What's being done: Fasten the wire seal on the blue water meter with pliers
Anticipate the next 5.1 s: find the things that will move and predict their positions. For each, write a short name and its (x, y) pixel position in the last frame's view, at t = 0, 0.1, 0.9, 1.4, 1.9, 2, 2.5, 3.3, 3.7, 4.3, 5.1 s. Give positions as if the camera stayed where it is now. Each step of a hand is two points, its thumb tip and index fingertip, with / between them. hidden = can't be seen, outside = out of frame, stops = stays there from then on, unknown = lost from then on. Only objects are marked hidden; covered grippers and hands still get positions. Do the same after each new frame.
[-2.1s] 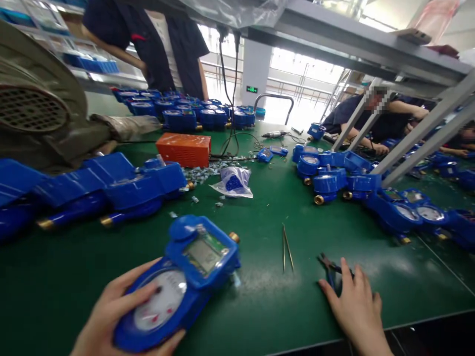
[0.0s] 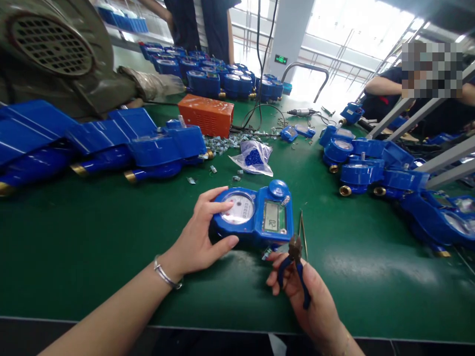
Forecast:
blue water meter: (254, 215) (253, 225) (254, 216) (255, 208) (255, 209) (257, 194) stops
blue-handled pliers: (296, 265) (292, 276) (287, 280) (306, 269) (298, 269) (295, 266) (282, 252) (276, 241) (274, 245) (277, 244) (288, 255)
small pale-blue wire seal: (266, 254) (266, 264) (266, 256) (270, 243) (269, 243) (274, 224) (273, 221) (271, 217) (273, 216) (271, 215) (203, 167)
left hand: (234, 235)/(230, 207) (233, 241)/(228, 218) (245, 235)/(233, 213) (247, 230)/(238, 203) (252, 234)/(243, 204) (258, 239)/(256, 213) (276, 221)/(285, 205) (269, 221)/(277, 211) (275, 215)/(277, 203) (268, 219)/(276, 210) (204, 176)/(202, 162)
right hand: (304, 267)/(277, 268) (302, 277)/(274, 277) (296, 287)/(271, 273) (314, 275)/(284, 261) (309, 272)/(278, 262) (306, 270)/(276, 258) (295, 247)/(267, 252) (289, 234)/(262, 249) (286, 238)/(260, 251) (287, 242)/(265, 258) (296, 259)/(275, 259)

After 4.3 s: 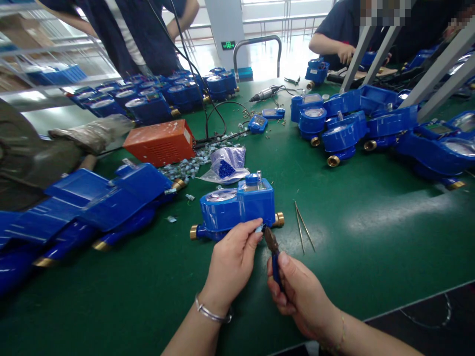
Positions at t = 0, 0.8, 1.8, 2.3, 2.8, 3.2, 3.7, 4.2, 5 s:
blue water meter: (237, 208) (237, 208) (240, 224) (230, 267) (259, 268) (207, 276) (247, 255) (242, 250) (242, 250)
blue-handled pliers: (275, 257) (292, 263) (320, 219) (291, 269) (308, 276) (300, 297) (293, 300) (267, 318) (255, 325)
small pale-blue wire seal: (259, 229) (168, 209) hidden hidden hidden hidden hidden hidden hidden
small pale-blue wire seal: hidden hidden hidden (271, 294) (257, 307) (246, 319) (245, 315) (230, 293) (232, 291)
left hand: (257, 235)/(262, 222) (172, 218)/(165, 203) (270, 248)/(247, 222) (199, 318)/(214, 280) (254, 322)/(255, 286) (179, 305)/(180, 273) (207, 252)/(220, 233) (195, 251)/(199, 240) (228, 295)/(232, 293)
right hand: (282, 257)/(270, 275) (297, 270)/(282, 270) (333, 218)/(308, 222) (281, 296)/(275, 277) (292, 306)/(288, 288) (290, 334)/(282, 306) (278, 335)/(272, 302) outside/(256, 332) outside/(251, 349)

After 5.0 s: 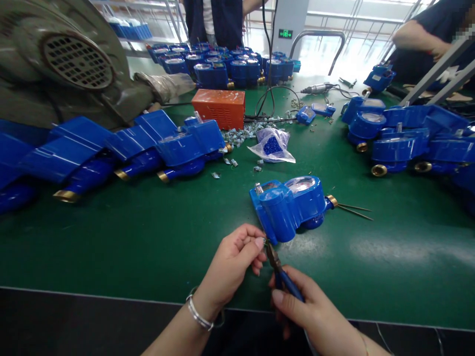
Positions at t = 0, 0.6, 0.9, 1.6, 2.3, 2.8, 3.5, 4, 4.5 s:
blue water meter: (288, 206) (288, 206) (288, 206) (288, 200) (300, 225) (300, 222) (297, 225) (294, 228) (291, 224)
brass tweezers: (354, 210) (354, 210) (354, 210) (354, 210) (336, 201) (419, 224) (364, 227) (347, 252) (331, 208)
blue-handled pliers: (280, 273) (279, 286) (291, 290) (372, 224) (393, 205) stops
small pale-blue wire seal: (264, 240) (264, 240) (224, 211) hidden hidden hidden hidden hidden hidden
left hand: (264, 240)/(264, 243) (265, 241)/(264, 242) (222, 212)/(221, 209) (285, 210)/(252, 186) (284, 248)/(280, 212) (289, 247)/(279, 198) (313, 261)/(321, 267) (322, 261)/(342, 282) (329, 257)/(344, 267)
right hand: (273, 294)/(270, 291) (271, 303)/(278, 310) (283, 311)/(284, 312) (360, 231)/(369, 221) (358, 204)/(344, 197) (378, 233)/(376, 231) (336, 238)/(329, 237) (329, 251)/(320, 258) (323, 225)/(315, 232)

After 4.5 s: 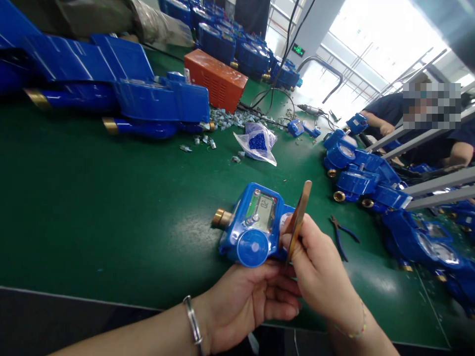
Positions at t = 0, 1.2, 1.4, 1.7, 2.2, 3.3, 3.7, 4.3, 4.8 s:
blue water meter: (257, 227) (261, 226) (259, 227) (259, 226) (265, 228) (277, 235) (282, 230) stops
brass tweezers: (299, 221) (305, 223) (301, 219) (305, 215) (344, 226) (342, 226) (350, 318) (326, 307) (318, 305)
left hand: (284, 270)/(296, 282) (282, 265)/(299, 280) (283, 264)/(299, 280) (282, 261)/(298, 278) (275, 275)/(283, 286) (260, 269)/(266, 272) (274, 249)/(290, 262) (268, 267)/(284, 276) (269, 268)/(285, 278)
right hand: (289, 235)/(280, 241) (290, 243)/(283, 248) (290, 238)/(282, 245) (290, 239)/(283, 242) (316, 237)/(316, 232) (332, 222)/(327, 224) (312, 293)/(319, 290) (293, 290)/(298, 288) (291, 291)/(292, 288)

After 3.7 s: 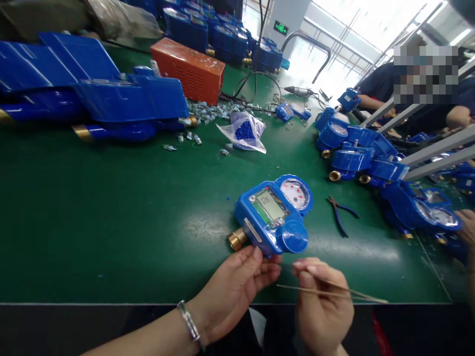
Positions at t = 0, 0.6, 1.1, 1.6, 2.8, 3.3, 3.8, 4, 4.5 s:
brass tweezers: (338, 291) (318, 288) (315, 292) (316, 273) (313, 258) (320, 270) (320, 275) (313, 253) (351, 288)
left hand: (265, 235)/(284, 246) (264, 253)/(280, 260) (264, 254)/(281, 261) (268, 253)/(285, 261) (266, 252)/(282, 259) (267, 251)/(281, 259) (268, 254)/(284, 260) (269, 251)/(284, 257) (264, 260)/(273, 282)
right hand: (307, 271)/(313, 268) (289, 271)/(293, 269) (287, 272)/(286, 269) (292, 263)/(285, 268) (292, 260)/(286, 259) (297, 261)/(289, 257) (293, 261)/(289, 267) (292, 255)/(288, 257) (332, 284)/(320, 282)

